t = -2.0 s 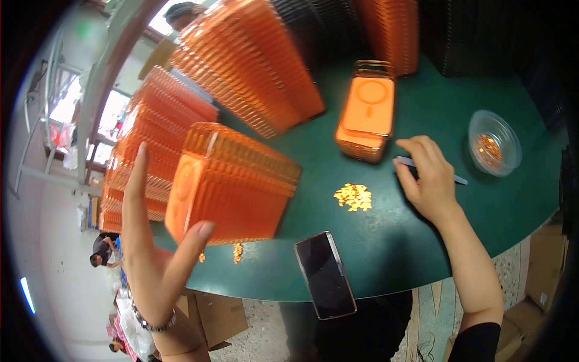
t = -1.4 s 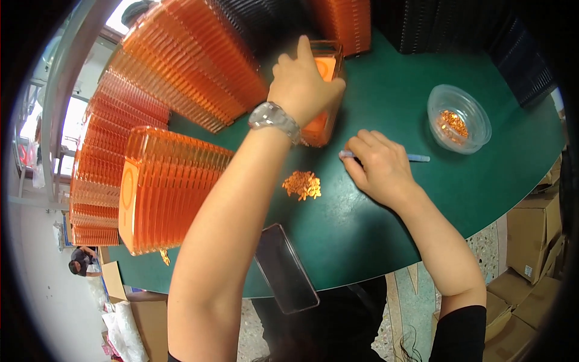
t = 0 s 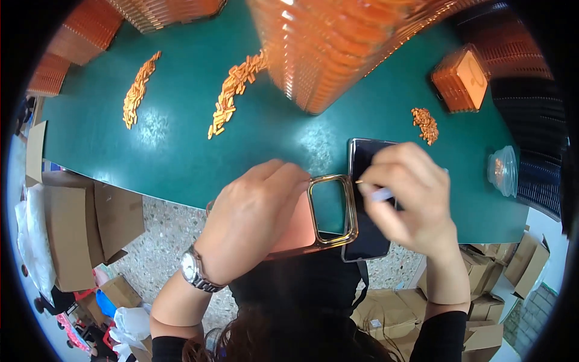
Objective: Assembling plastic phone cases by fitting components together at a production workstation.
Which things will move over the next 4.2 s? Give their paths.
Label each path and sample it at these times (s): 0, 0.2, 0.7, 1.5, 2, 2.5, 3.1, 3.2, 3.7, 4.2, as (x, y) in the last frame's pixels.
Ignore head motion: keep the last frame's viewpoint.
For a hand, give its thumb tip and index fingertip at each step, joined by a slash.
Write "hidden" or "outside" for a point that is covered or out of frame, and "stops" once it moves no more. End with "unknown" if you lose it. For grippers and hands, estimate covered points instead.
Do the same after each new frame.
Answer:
light blue pen-shaped tool: (398, 188) (373, 179) (375, 183) (381, 183) (387, 183) (382, 183) (382, 185) (382, 184) (379, 188) (375, 188)
left hand: (296, 189)/(297, 182) (299, 186)/(296, 182) (307, 185)/(294, 184) (304, 188)/(293, 184) (310, 184)/(296, 186) (307, 192)/(296, 188) (310, 194)/(295, 187) (311, 195)/(295, 188) (309, 193)/(299, 189) (304, 200)/(295, 192)
right hand: (376, 185)/(380, 176) (335, 193)/(335, 182) (336, 191)/(334, 179) (332, 193)/(330, 174) (341, 194)/(333, 164) (340, 200)/(328, 174) (342, 195)/(330, 166) (342, 195)/(328, 168) (335, 195)/(331, 174) (331, 198)/(325, 173)

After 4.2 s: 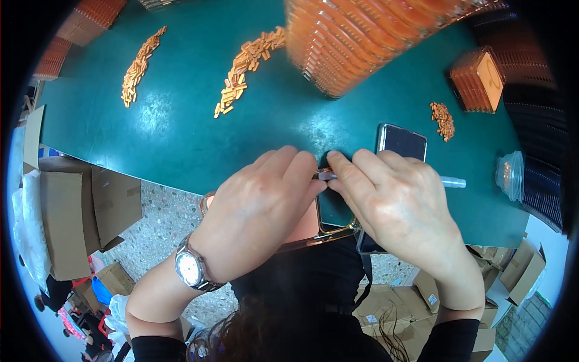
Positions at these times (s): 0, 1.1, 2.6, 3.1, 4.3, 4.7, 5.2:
light blue pen-shaped tool: (393, 179) (408, 191) (297, 131) (307, 167) (335, 167) (213, 135) (186, 84)
orange phone case with gold rim: (288, 213) (269, 209) (236, 225) (244, 220) (246, 211) (256, 218) (263, 217)
left hand: (315, 189)/(306, 179) (268, 209)/(271, 192) (225, 202)/(223, 195) (235, 183)/(230, 179) (257, 177)/(233, 181) (249, 187)/(244, 179) (268, 188)/(250, 186)
right hand: (344, 187)/(340, 160) (346, 194)/(332, 163) (282, 133)/(278, 124) (274, 183)/(278, 172) (288, 177)/(278, 155) (198, 140)/(174, 119) (173, 101)/(164, 97)

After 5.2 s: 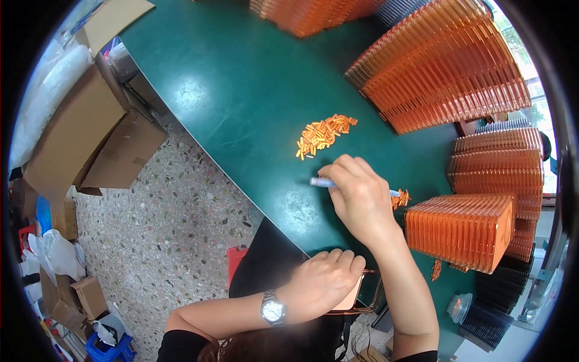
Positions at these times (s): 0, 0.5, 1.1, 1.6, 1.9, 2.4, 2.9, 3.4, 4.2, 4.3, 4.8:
light blue pen-shaped tool: (353, 187) (384, 262) (387, 270) (401, 277) (394, 280) (393, 281) (424, 304) (460, 289) (448, 281) stops
orange phone case with gold rim: (344, 291) (342, 291) (347, 294) (344, 291) (343, 292) (342, 291) (369, 308) (423, 315) (503, 208) (506, 211) (507, 223)
left hand: (354, 276)/(345, 271) (344, 268)/(340, 264) (351, 268)/(350, 266) (349, 269)/(349, 265) (349, 267)/(350, 263) (348, 268)/(349, 265) (353, 307)/(361, 285) (419, 350)/(410, 290) (488, 239)/(508, 178) (489, 241)/(512, 182) (485, 280)/(528, 246)
right hand: (330, 184)/(328, 176) (374, 261)/(379, 254) (369, 273)/(374, 267) (376, 279)/(384, 262) (367, 276)/(374, 259) (366, 278)/(370, 266) (387, 302)/(405, 296) (452, 281)/(466, 278) (449, 268)/(451, 265) stops

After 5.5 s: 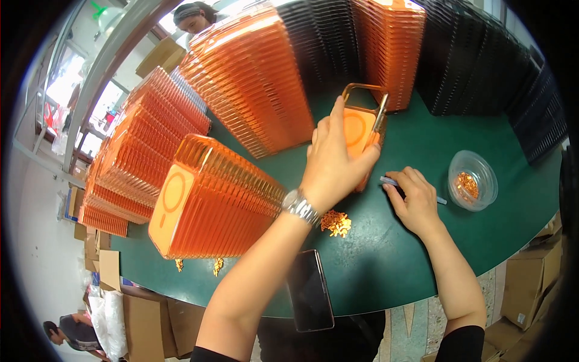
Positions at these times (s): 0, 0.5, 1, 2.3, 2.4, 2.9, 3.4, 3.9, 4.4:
light blue pen-shaped tool: (413, 190) (416, 182) (193, 273) (269, 295) (276, 288) (278, 288) (294, 284) (261, 294) (247, 282)
orange phone case with gold rim: (356, 131) (246, 297) (252, 307) (263, 309) (268, 311) (268, 312) (268, 311) (248, 321) (230, 329)
left hand: (373, 148)/(332, 98) (239, 309)/(241, 278) (242, 306)/(236, 295) (249, 295)/(251, 293) (252, 293)/(254, 291) (256, 296)/(252, 293) (260, 294)/(252, 296) (237, 307)/(235, 302) (219, 317)/(217, 313)
right hand: (387, 186)/(390, 178) (409, 177)/(404, 166) (193, 277)/(186, 272) (266, 298)/(256, 291) (269, 297)/(260, 291) (269, 293)/(265, 291) (277, 294)/(266, 283) (250, 298)/(241, 285) (241, 283)/(229, 279)

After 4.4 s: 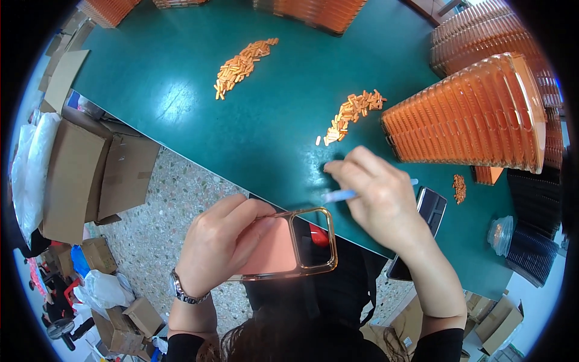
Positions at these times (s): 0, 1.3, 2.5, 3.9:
light blue pen-shaped tool: (369, 190) (404, 218) (457, 232) (460, 221)
orange phone case with gold rim: (274, 246) (351, 232) (346, 232) (354, 234)
left hand: (267, 221)/(267, 214) (363, 208)/(356, 206) (354, 203)/(354, 200) (362, 206)/(363, 202)
right hand: (344, 183)/(331, 168) (386, 218)/(392, 212) (448, 221)/(454, 200) (452, 215)/(455, 212)

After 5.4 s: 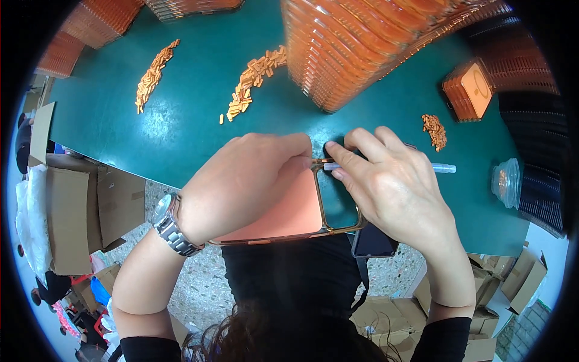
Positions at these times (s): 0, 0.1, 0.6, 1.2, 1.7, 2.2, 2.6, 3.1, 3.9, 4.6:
light blue pen-shaped tool: (391, 167) (392, 166) (423, 185) (477, 159) (469, 156) (466, 158) (470, 159) (452, 171) (449, 181) (454, 172)
orange phone case with gold rim: (288, 204) (289, 202) (299, 216) (501, 291) hidden hidden hidden hidden hidden hidden
orange phone case with gold rim: (476, 88) (476, 88) (476, 88) (476, 88) (476, 88) (476, 88) (465, 78) (316, 196) (270, 218) (283, 218)
left hand: (299, 162)/(295, 162) (300, 160)/(296, 161) (298, 208)/(296, 178) outside/(409, 102) unknown
right hand: (339, 172)/(345, 159) (342, 169)/(350, 165) (366, 180)/(367, 164) (468, 139)/(477, 126) (460, 136)/(460, 132) (454, 136)/(455, 134) (457, 137)/(458, 135) (428, 166)/(431, 146) (427, 168)/(429, 157) (433, 169)/(433, 160)

